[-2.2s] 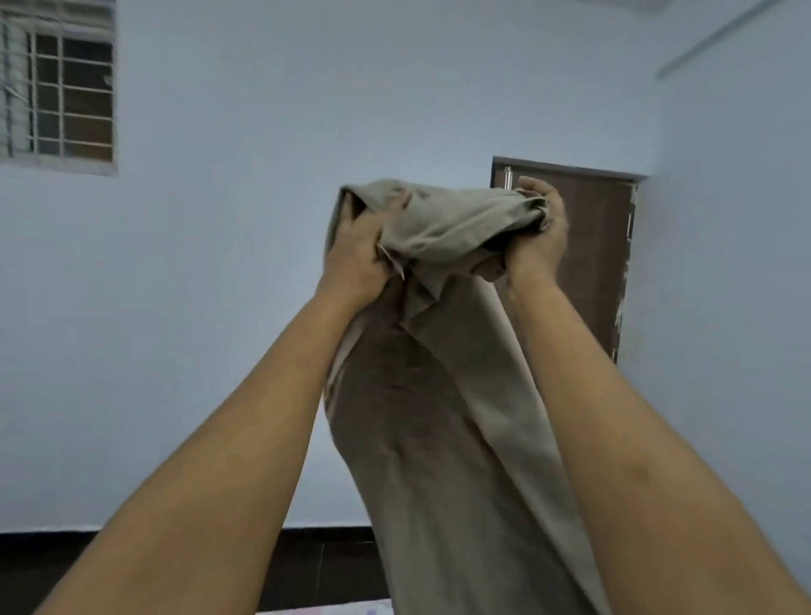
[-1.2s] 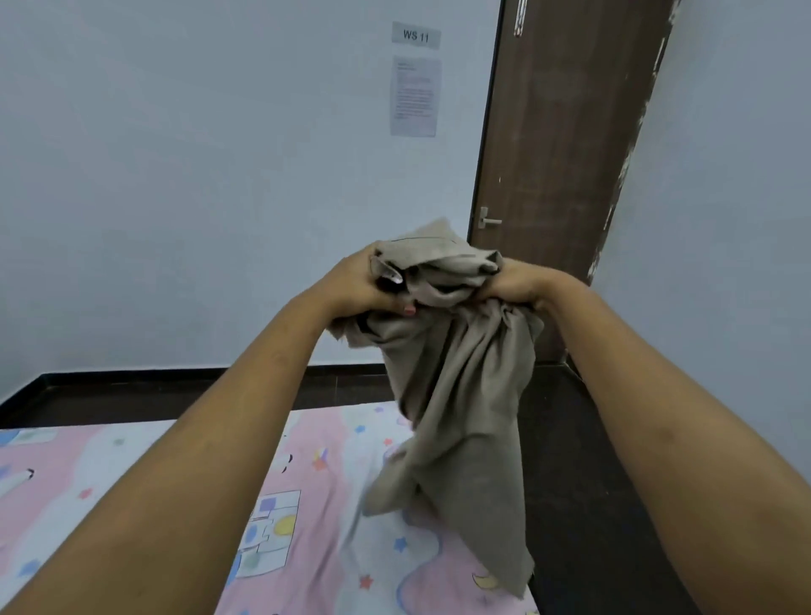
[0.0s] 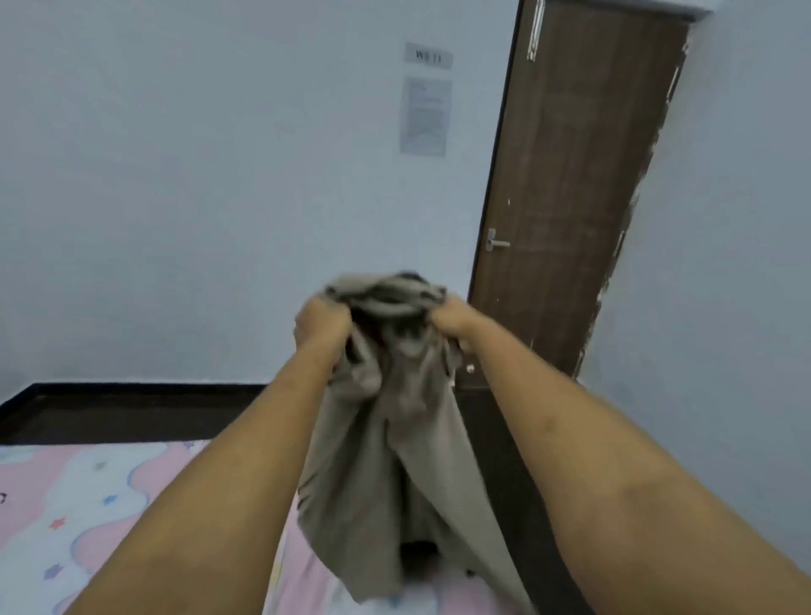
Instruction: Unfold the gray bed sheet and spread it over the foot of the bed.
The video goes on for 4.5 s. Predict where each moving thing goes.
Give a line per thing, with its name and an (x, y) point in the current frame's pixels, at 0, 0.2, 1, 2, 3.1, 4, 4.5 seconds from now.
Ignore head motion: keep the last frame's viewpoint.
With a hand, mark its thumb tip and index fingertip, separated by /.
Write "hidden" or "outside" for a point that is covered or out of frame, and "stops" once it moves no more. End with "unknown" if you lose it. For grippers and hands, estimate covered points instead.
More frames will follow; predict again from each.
gray bed sheet: (395, 437) (410, 208) (377, 507) (356, 553) outside outside outside
left hand: (333, 300)/(332, 298) outside (312, 545)/(318, 536) outside outside outside outside
right hand: (426, 320)/(420, 316) outside (450, 542)/(442, 530) (538, 568)/(522, 554) outside outside outside

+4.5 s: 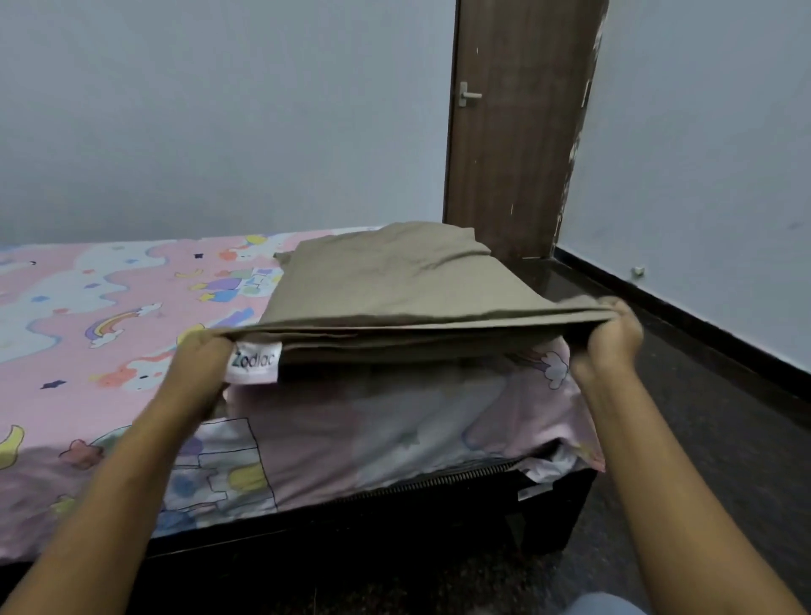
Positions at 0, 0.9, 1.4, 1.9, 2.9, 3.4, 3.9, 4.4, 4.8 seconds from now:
gray bed sheet: (399, 285) (410, 366) (410, 365) (410, 371) (403, 369) (407, 369) (428, 365) (431, 359) (418, 362)
left hand: (230, 351)/(252, 358) (296, 470)/(278, 459) (288, 420)/(282, 440) (272, 428)/(270, 431) (259, 456)/(250, 461) (244, 414)/(244, 438) (192, 446)/(182, 453) (240, 416)/(220, 393) (237, 387)/(236, 421)
right hand: (590, 315)/(600, 310) (613, 462)/(605, 425) (585, 383)/(609, 379) (597, 375)/(598, 382) (586, 404)/(601, 410) (444, 366)/(449, 359) (257, 408)/(259, 383) (303, 368)/(311, 350) (211, 434)/(220, 390)

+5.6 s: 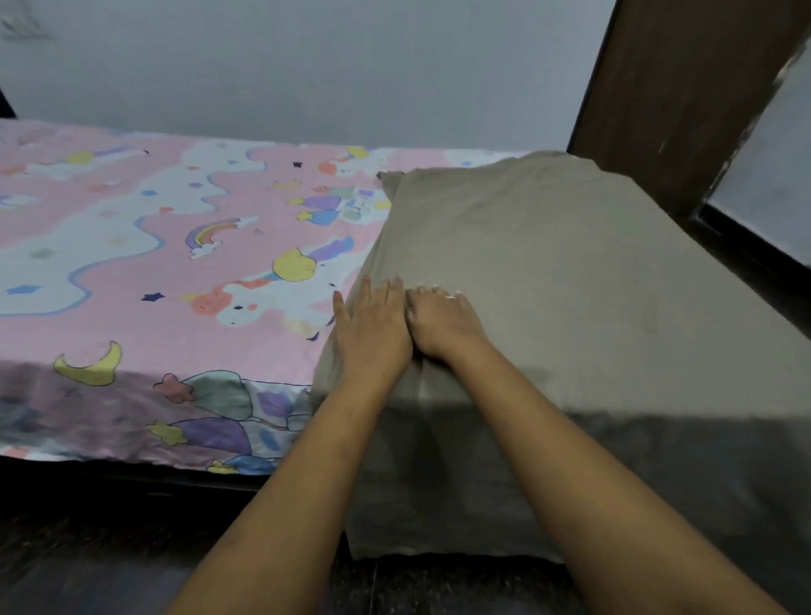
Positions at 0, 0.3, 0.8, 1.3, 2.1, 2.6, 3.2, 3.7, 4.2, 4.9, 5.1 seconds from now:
gray bed sheet: (558, 342) (547, 333) (506, 291) stops
left hand: (393, 308)/(392, 270) (412, 325)/(402, 301) (774, 226)/(652, 188) unknown
right hand: (409, 305)/(408, 301) (468, 326)/(473, 303) outside unknown

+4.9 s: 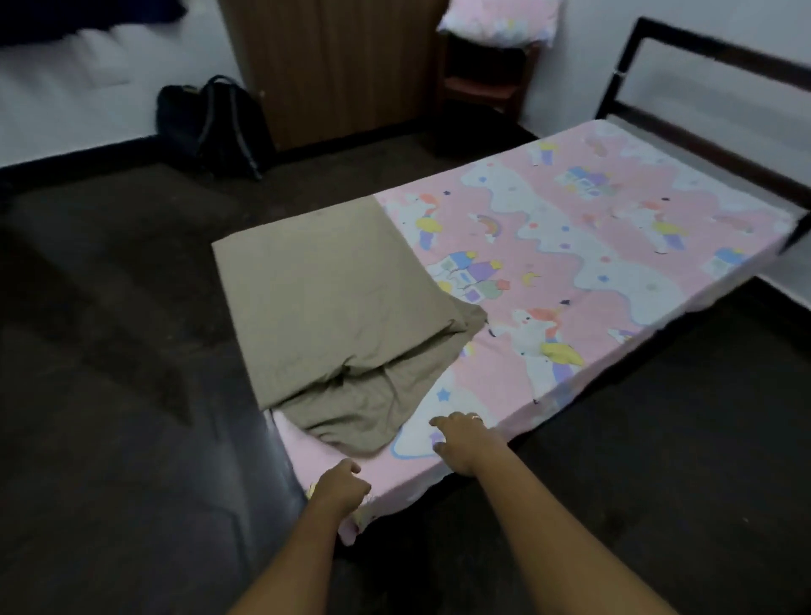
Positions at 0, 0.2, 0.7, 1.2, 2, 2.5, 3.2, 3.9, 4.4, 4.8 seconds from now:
gray bed sheet: (336, 311) (336, 311) (336, 311) (336, 311) (336, 311) (336, 311) (338, 299) (356, 304) (355, 382) (345, 367)
left hand: (363, 489)/(359, 473) (380, 509)/(372, 498) (346, 498)/(329, 492) (338, 467)/(321, 480) (315, 491)/(310, 494) (315, 503)/(312, 503) (336, 451)/(338, 457) (351, 447)/(372, 446) (379, 590)/(376, 542) (346, 521)/(339, 533)
right hand: (434, 440)/(432, 417) (436, 470)/(424, 447) (389, 492)/(380, 467) (364, 500)/(367, 488) (340, 502)/(349, 485) (340, 500)/(345, 488) (377, 414)/(361, 408) (380, 454)/(368, 450) (417, 422)/(420, 394) (469, 399)/(487, 377)

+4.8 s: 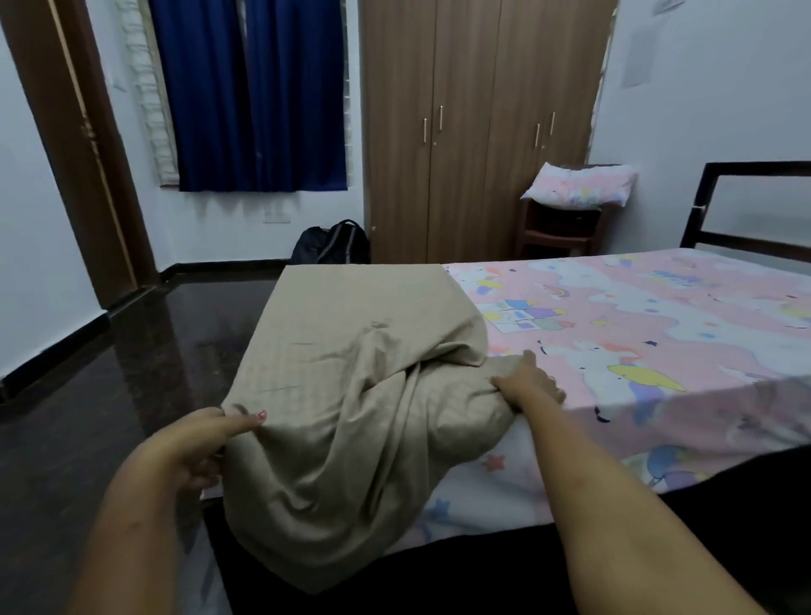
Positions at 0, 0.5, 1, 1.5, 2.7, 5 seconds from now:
gray bed sheet: (361, 393) (389, 408) (362, 396) (391, 413) (388, 403) (369, 411)
left hand: (269, 416)/(252, 435) (321, 391)/(268, 351) (489, 423)/(463, 377) (587, 501)/(556, 478) (278, 414)/(232, 424) unknown
right hand: (495, 375)/(525, 358) (568, 429)/(564, 428) (540, 395)/(554, 397) (646, 465)/(648, 472) (412, 387)/(415, 362) (361, 394)/(375, 389)

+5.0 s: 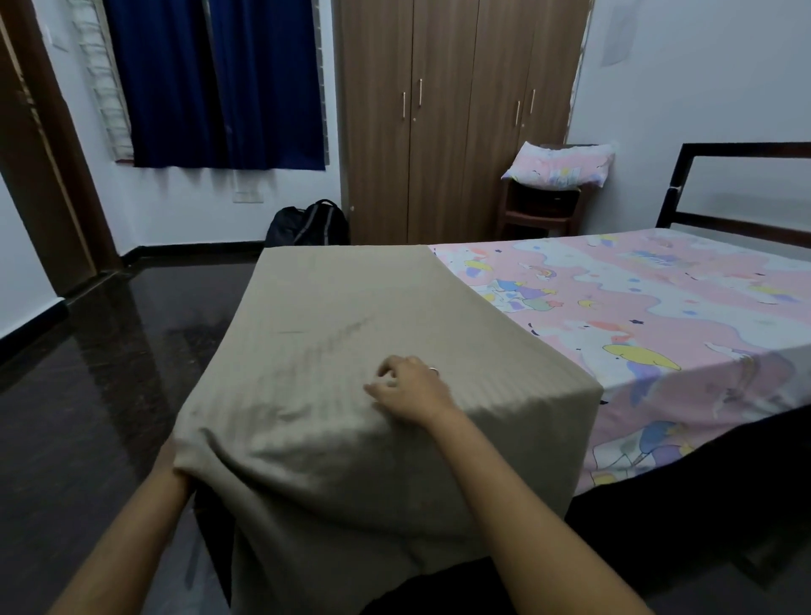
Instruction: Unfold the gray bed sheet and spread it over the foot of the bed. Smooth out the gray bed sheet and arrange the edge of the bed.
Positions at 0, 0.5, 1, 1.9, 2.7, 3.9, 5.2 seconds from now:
gray bed sheet: (367, 399) (376, 400) (386, 387) (389, 374) (388, 371) (386, 381) (382, 389)
right hand: (362, 383)/(376, 377) (292, 440)/(294, 398) (573, 403)/(570, 384) (573, 457)/(553, 465) (573, 488)/(561, 491) (569, 474)/(577, 475) (368, 380)/(370, 363)

